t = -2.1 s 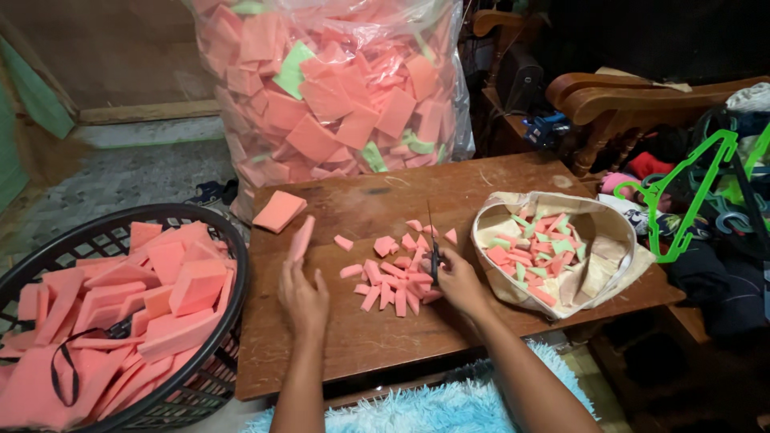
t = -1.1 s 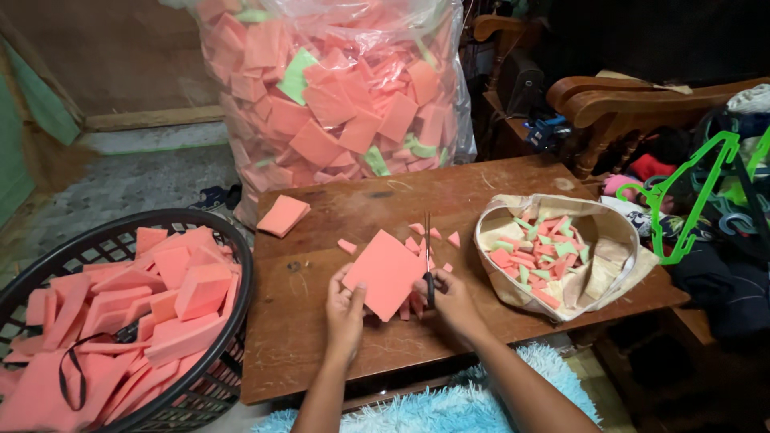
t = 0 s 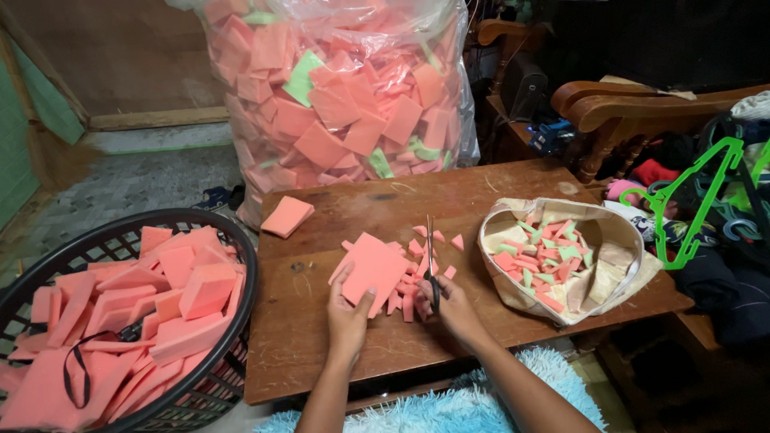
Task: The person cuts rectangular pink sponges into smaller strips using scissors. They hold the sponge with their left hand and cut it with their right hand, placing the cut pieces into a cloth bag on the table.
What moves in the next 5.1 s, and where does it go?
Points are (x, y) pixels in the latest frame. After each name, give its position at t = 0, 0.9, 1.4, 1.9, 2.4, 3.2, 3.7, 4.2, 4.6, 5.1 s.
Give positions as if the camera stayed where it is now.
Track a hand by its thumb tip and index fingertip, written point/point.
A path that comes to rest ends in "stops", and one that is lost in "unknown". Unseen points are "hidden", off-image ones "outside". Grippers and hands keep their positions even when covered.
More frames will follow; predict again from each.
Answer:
black-handled scissors: (431, 275) (432, 276) (430, 277) (414, 290) (413, 289) (416, 288) (418, 286) (415, 285) (421, 284) (420, 281)
left hand: (374, 288)/(353, 262) (367, 285)/(361, 273) (369, 284)/(365, 279) (368, 283)/(367, 277) (373, 286)/(372, 277) (380, 287)/(384, 287) (382, 291)/(385, 288) (376, 287)/(358, 271) (386, 296)/(382, 272) (383, 293)/(379, 272)
right hand: (423, 286)/(419, 290) (423, 285)/(420, 291) (422, 287)/(420, 294) (411, 306)/(414, 313) (410, 304)/(415, 313) (412, 301)/(414, 313) (415, 299)/(414, 310) (411, 298)/(419, 310) (417, 295)/(411, 304) (417, 293)/(421, 309)

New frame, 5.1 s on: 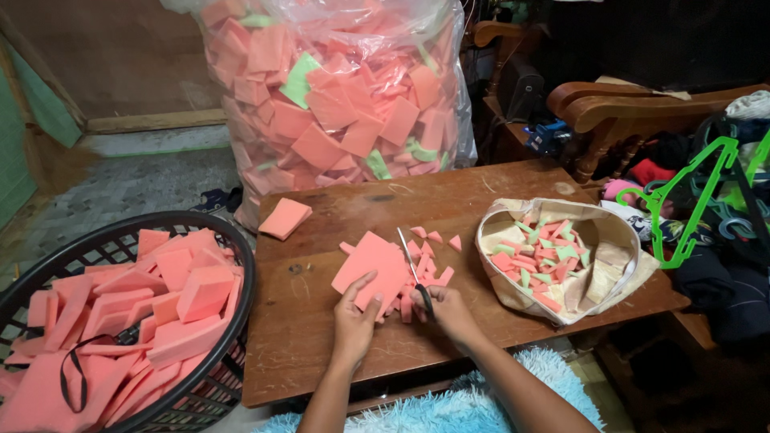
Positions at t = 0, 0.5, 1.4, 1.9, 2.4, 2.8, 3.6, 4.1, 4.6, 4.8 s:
pink rectangular sponge: (372, 274) (355, 271) (358, 269) (362, 268) (358, 271) (372, 272) (379, 275) stops
black-handled scissors: (417, 283) (413, 286) (412, 293) (409, 300) (404, 300) (410, 295) (415, 290) (412, 291) (417, 287) (416, 286)
left hand: (381, 295)/(376, 274) (362, 290)/(343, 268) (364, 289)/(345, 263) (370, 290)/(350, 266) (370, 293)/(353, 267) (380, 297)/(368, 269) (388, 300)/(379, 272) (384, 298)/(373, 270) (390, 301)/(382, 272) (389, 303)/(378, 276)
right hand: (414, 295)/(419, 310) (415, 294)/(409, 315) (412, 304)/(404, 313) (406, 313)/(407, 323) (400, 315)/(411, 325) (407, 307)/(406, 319) (410, 302)/(407, 316) (406, 302)/(409, 317) (409, 298)/(409, 308) (410, 297)/(410, 310)

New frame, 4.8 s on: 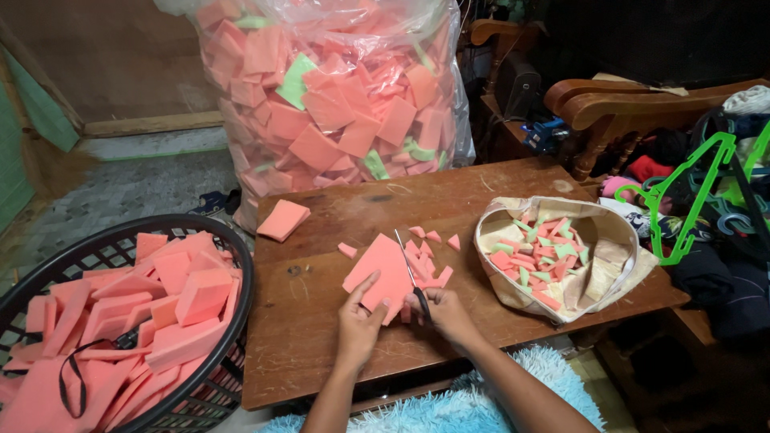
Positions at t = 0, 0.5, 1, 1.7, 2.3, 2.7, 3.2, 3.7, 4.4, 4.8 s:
pink rectangular sponge: (380, 278) (380, 278) (366, 274) (365, 280) (367, 279) (373, 282) (375, 285) (377, 288) (382, 293) (360, 277)
left hand: (388, 303)/(377, 277) (388, 302)/(379, 273) (370, 297)/(350, 276) (360, 302)/(348, 274) (363, 303)/(350, 273) (369, 306)/(357, 275) (368, 309)/(360, 278) (370, 311)/(363, 280) (371, 317)/(368, 284) (358, 299)/(333, 272)
right hand: (409, 297)/(409, 310) (411, 294)/(416, 310) (418, 291)/(422, 312) (407, 313)/(418, 322) (408, 312)/(413, 320) (410, 307)/(413, 318) (408, 308)/(415, 316) (409, 301)/(416, 316) (411, 301)/(415, 315) (416, 292)/(421, 314)

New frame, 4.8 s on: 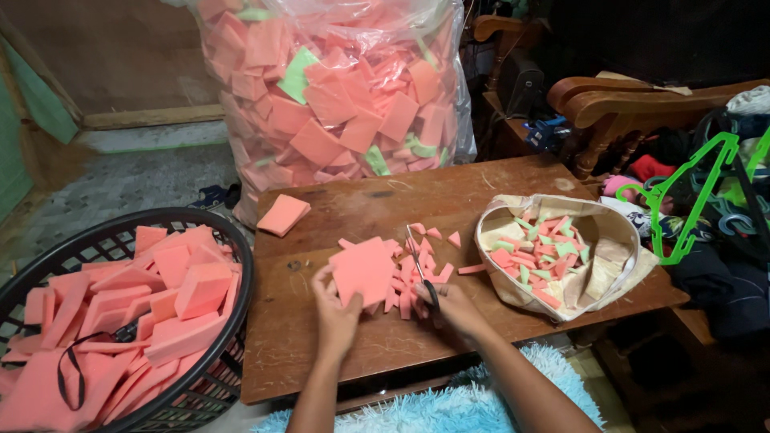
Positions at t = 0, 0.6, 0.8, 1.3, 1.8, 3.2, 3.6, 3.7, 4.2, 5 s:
pink rectangular sponge: (362, 272) (364, 264) (367, 265) (369, 266) (365, 265) (379, 273) (388, 279) (388, 279) (373, 269) (358, 261)
black-handled scissors: (423, 279) (411, 295) (412, 294) (412, 294) (411, 294) (413, 287) (421, 284) (419, 284) (426, 278) (405, 293)
left hand: (359, 294)/(335, 266) (357, 282)/(337, 259) (360, 284)/(339, 260) (364, 285)/(344, 260) (362, 286)/(341, 260) (373, 291)/(355, 263) (382, 300)/(368, 267) (382, 300)/(368, 266) (373, 289)/(353, 259) (360, 285)/(335, 266)
right hand: (418, 287)/(423, 309) (408, 309)/(410, 317) (410, 308)/(411, 317) (407, 310)/(414, 317) (405, 308)/(412, 317) (410, 300)/(418, 313) (413, 295)/(413, 307) (411, 294)/(412, 307) (416, 286)/(420, 304) (403, 308)/(405, 316)

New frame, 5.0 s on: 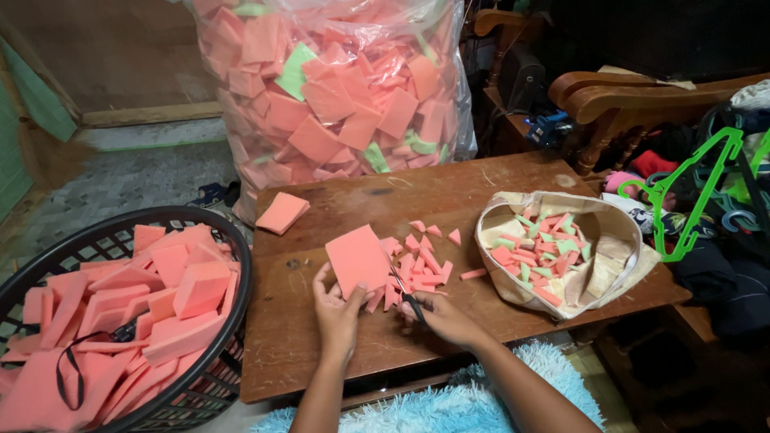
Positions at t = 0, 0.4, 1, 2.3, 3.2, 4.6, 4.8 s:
pink rectangular sponge: (359, 261) (364, 262) (364, 271) (349, 268) (357, 269) (373, 272) (372, 274)
left hand: (360, 285)/(335, 266) (360, 287)/(358, 275) (369, 292)/(361, 276) (367, 280)/(369, 281) (374, 284)/(347, 266) (390, 293)/(374, 259) (389, 292)/(372, 259)

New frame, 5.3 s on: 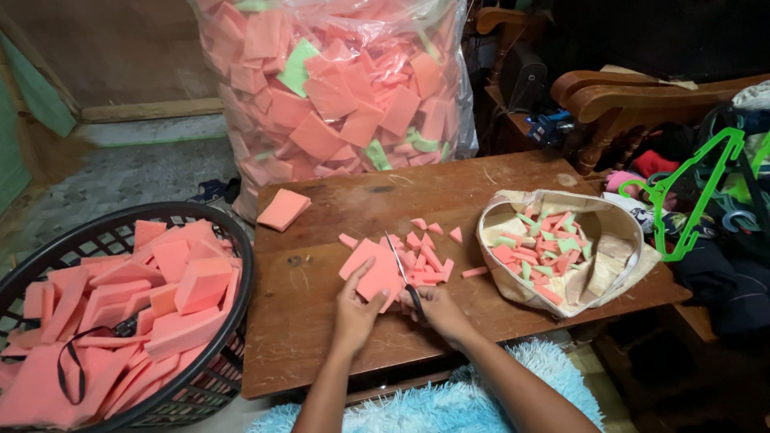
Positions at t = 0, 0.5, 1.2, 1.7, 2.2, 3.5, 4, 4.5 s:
pink rectangular sponge: (373, 274) (361, 268) (363, 263) (374, 270) (371, 268) (387, 280) (389, 285) (366, 268)
black-handled scissors: (408, 285) (408, 290) (404, 293) (407, 293) (405, 289) (413, 284) (416, 279) (417, 272)
left hand: (386, 292)/(374, 259) (366, 282)/(342, 257) (366, 279)/(334, 246) (378, 292)/(354, 249) (370, 283)/(345, 249) (388, 302)/(377, 260) (388, 308)/(383, 263) (369, 286)/(341, 259)
right hand: (403, 294)/(406, 311) (403, 302)/(409, 313) (400, 308)/(411, 315) (403, 303)/(407, 315) (400, 302)/(408, 315) (407, 293)/(407, 307) (411, 288)/(411, 305) (416, 277)/(414, 298)

